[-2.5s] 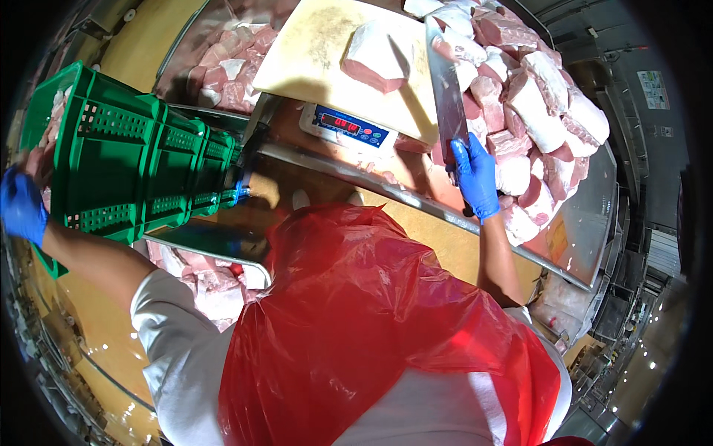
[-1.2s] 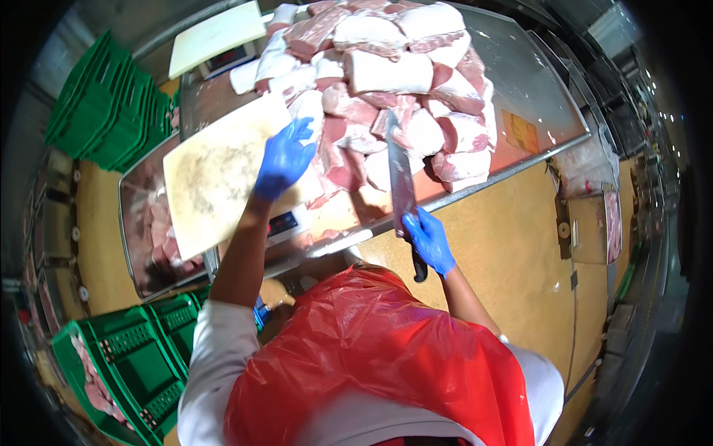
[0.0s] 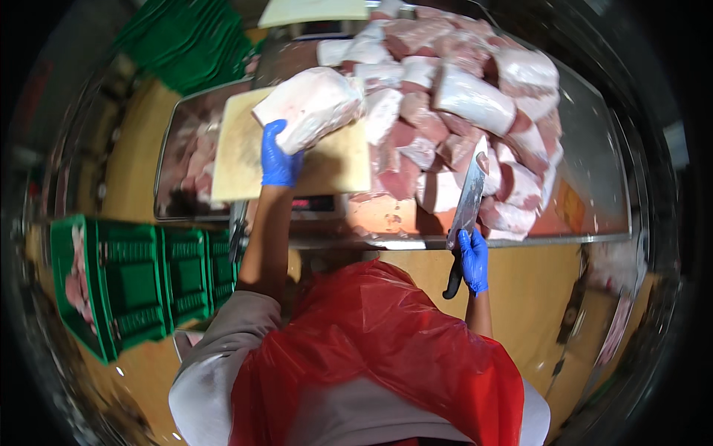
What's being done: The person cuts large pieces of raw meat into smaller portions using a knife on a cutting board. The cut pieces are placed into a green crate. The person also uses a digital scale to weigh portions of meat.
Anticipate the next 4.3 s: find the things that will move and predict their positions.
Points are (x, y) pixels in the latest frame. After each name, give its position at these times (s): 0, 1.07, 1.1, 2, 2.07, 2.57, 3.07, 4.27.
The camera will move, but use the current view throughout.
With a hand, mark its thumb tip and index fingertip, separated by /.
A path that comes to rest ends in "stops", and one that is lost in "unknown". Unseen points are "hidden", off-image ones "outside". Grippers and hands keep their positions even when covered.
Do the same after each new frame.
large butcher knife: (467, 212) (354, 187) (359, 186) (282, 148) (280, 149) (323, 183) (383, 159) (359, 127)
fat-capped pork chunk: (311, 106) (279, 148) stops
left hand: (283, 123)/(291, 106) (266, 187)/(262, 186) (265, 188)/(258, 185) (282, 191)/(268, 178) (296, 190)/(284, 174) (275, 201)/(268, 203) (48, 298)/(45, 304) (301, 146)/(256, 128)
right hand: (461, 230)/(455, 227) (392, 202)/(389, 191) (399, 200)/(395, 189) (312, 172)/(317, 165) (309, 172)/(313, 166) (363, 198)/(356, 187) (397, 203)/(403, 200) (372, 167)/(376, 164)

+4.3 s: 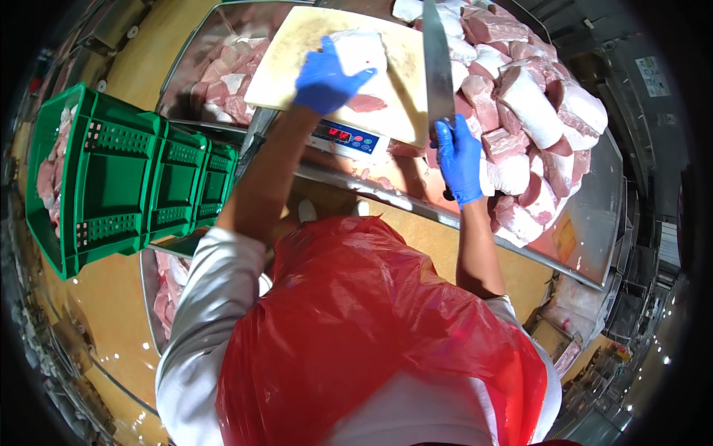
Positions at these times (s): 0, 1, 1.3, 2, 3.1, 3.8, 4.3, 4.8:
large butcher knife: (440, 84) (355, 91) (417, 134) (322, 76) (449, 83) (464, 120) (351, 80) (433, 163)
small pork trimming: hidden (330, 101) (330, 101) (329, 98) (18, 176) hidden hidden hidden
left hand: (370, 77)/(325, 42) (309, 118)/(303, 110) (292, 109)/(286, 97) (332, 119)/(333, 102) (32, 184)/(25, 188) (348, 92)/(382, 83) (338, 109)/(337, 107) (311, 125)/(302, 115)
right hand: (439, 126)/(441, 125) (387, 123)/(396, 113) (441, 159)/(446, 148) (362, 100)/(362, 90) (452, 123)/(455, 123) (462, 157)/(467, 154) (373, 121)/(385, 118) (459, 187)/(461, 180)

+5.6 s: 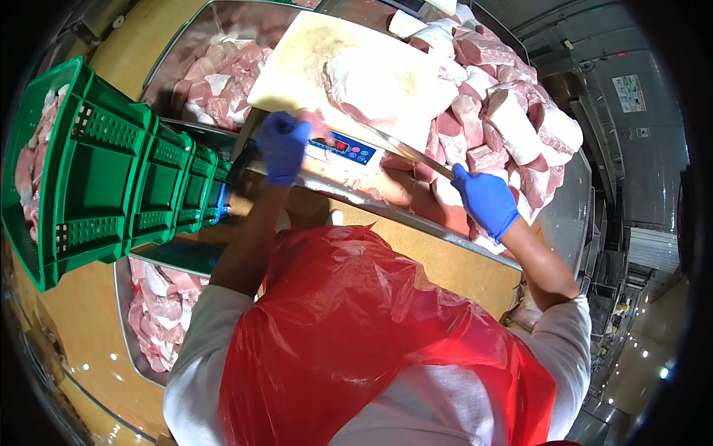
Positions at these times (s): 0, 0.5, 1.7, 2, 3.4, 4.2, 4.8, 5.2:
large butcher knife: (421, 157) (439, 149) (334, 93) (398, 172) (442, 145) (482, 177) (475, 242) (478, 257)
fat-capped pork chunk: (364, 86) (364, 86) (364, 86) (364, 86) (364, 86) (239, 41) hidden hidden
right hand: (456, 185)/(457, 173) (437, 185)/(441, 187) (362, 135)/(368, 128) (429, 204)/(430, 195) (437, 182)/(439, 178) (470, 204)/(468, 205) (461, 258)/(459, 262) (463, 271)/(459, 274)

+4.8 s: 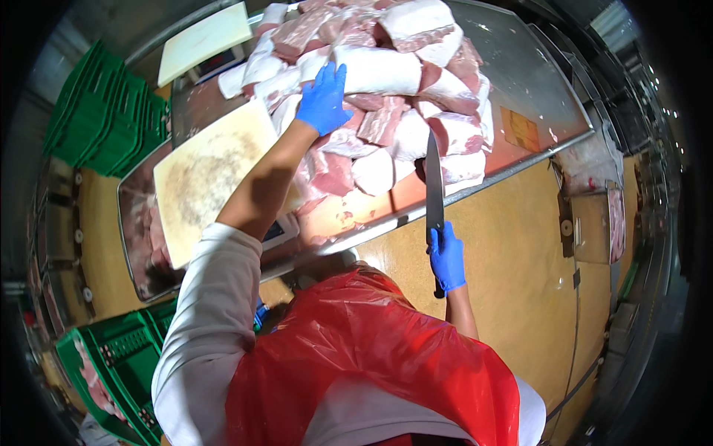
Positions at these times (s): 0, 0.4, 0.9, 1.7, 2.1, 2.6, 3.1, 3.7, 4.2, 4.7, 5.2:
large butcher knife: (435, 203) (452, 210) (399, 135) (327, 140) (267, 153) (202, 202) (308, 206) (195, 211) (217, 221) (257, 235) (258, 204)
long fat-capped pork loin: (377, 70) (386, 70) (364, 148) (211, 189) (220, 185) (205, 197) stops
thick pork slice: hidden hidden hidden hidden hidden (205, 227) (206, 232) (204, 223) (222, 245) (190, 297) (68, 400)
left hand: (348, 111)/(342, 66) (370, 90)/(383, 47) (368, 159)/(347, 126) (189, 230)/(171, 223) (228, 199)/(197, 161) (237, 224)/(200, 229) (213, 232)/(184, 231) (217, 227)/(193, 225) (226, 256)/(210, 233) (180, 306)/(172, 279) (81, 406)/(71, 398)
right hand: (432, 230)/(434, 233) (446, 237)/(446, 241) (398, 146)/(392, 142) (339, 166)/(333, 167) (291, 188)/(296, 180) (240, 214)/(241, 202) (352, 207)/(344, 197) (233, 229)/(229, 215) (253, 248)/(248, 234) (290, 251)/(288, 238) (292, 230)/(296, 228)

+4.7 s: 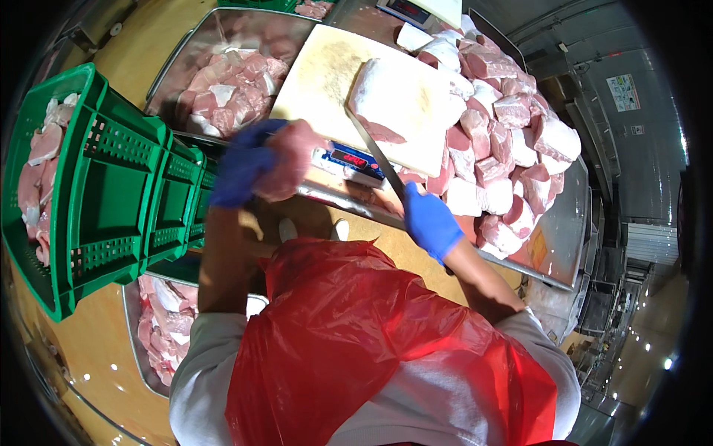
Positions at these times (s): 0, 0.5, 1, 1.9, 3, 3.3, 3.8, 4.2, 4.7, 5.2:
large butcher knife: (384, 166) (414, 147) (489, 139) (402, 106) (393, 130) (459, 153) (472, 157) (467, 138) (408, 122) (382, 157)
long fat-capped pork loin: (384, 100) (384, 100) (387, 98) (386, 98) (386, 98) (386, 98) (386, 98) (375, 90) (370, 104) (381, 103)
small pork trimming: hidden hidden hidden hidden (385, 138) (328, 140) hidden hidden hidden hidden
right hand: (405, 202)/(409, 192) (422, 189)/(422, 190) (475, 180)/(474, 177) (419, 142)/(423, 139) (423, 145)/(422, 139) (481, 170)/(486, 166) (465, 185)/(466, 181) (462, 172)/(462, 170) (415, 161)/(421, 159) (403, 188)/(407, 179)

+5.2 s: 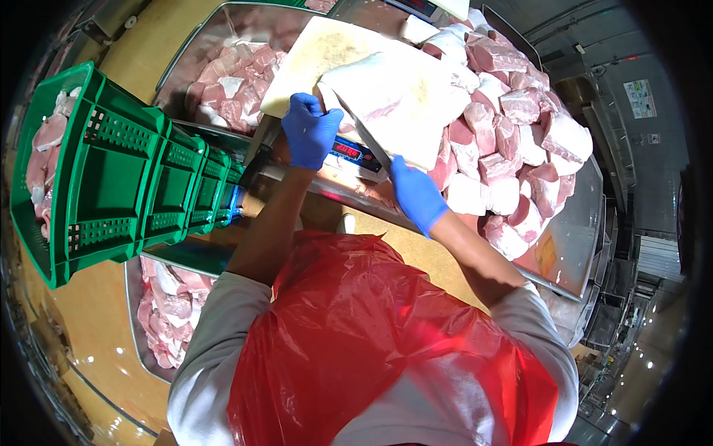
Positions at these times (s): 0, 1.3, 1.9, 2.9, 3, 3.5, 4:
large butcher knife: (372, 145) (379, 147) (370, 153) (458, 118) (454, 129) (358, 79) (405, 165)
long fat-capped pork loin: (365, 87) (365, 87) (365, 87) (377, 86) (379, 91) stops
round pork slice: (329, 100) (325, 131) (299, 136) hidden hidden hidden hidden
left hand: (334, 109)/(314, 105) (324, 141)/(316, 123) (281, 142)/(283, 132) (386, 115)/(366, 56) (364, 117)/(382, 63) (343, 113)/(338, 114) (320, 122)/(316, 122)
right hand: (395, 177)/(399, 168) (399, 204)/(407, 190) (395, 192)/(399, 180) (454, 165)/(455, 162) (452, 171)/(454, 169) (372, 121)/(381, 116) (432, 198)/(433, 187)

